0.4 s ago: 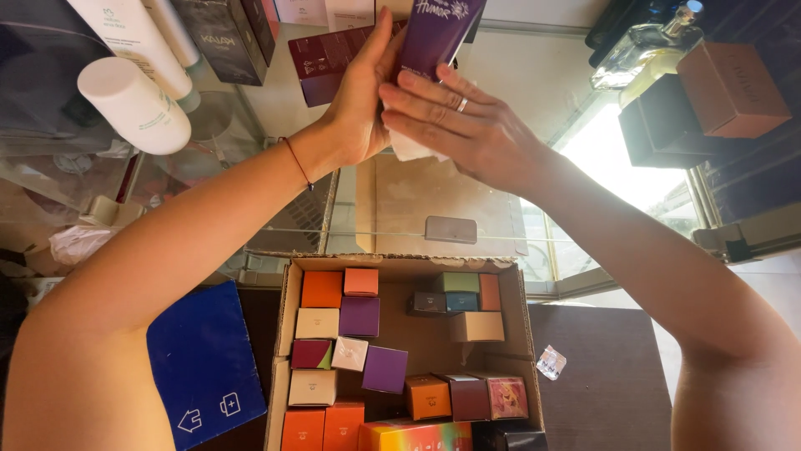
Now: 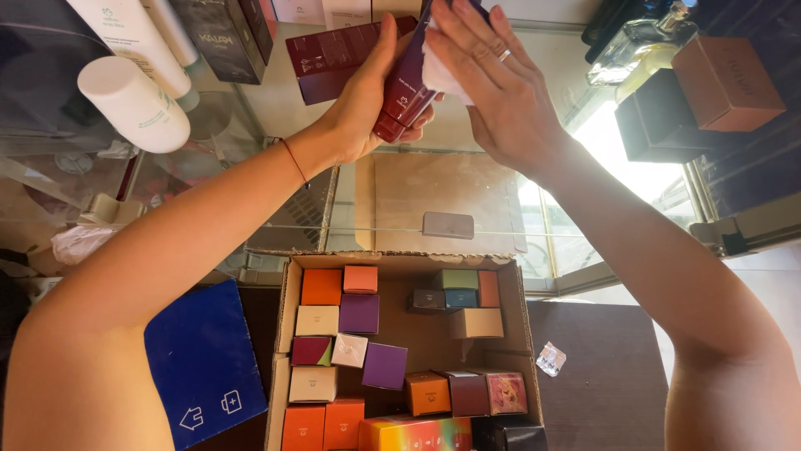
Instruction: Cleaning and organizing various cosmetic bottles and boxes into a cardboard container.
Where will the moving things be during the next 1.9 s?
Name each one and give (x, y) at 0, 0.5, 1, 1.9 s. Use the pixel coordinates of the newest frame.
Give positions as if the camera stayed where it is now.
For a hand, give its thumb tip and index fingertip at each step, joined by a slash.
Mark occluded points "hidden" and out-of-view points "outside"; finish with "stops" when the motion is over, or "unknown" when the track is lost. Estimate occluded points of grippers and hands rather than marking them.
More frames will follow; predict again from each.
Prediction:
white cleaning wipe: (441, 69) (401, 112) (446, 45) (449, 47)
left hand: (388, 16)/(449, 44) (370, 15)/(440, 72) (382, 26)/(458, 60) (378, 16)/(442, 52)
right hand: (484, 78)/(434, 35) (442, 99)/(390, 83) (472, 69)/(447, 13) (487, 67)/(450, 15)

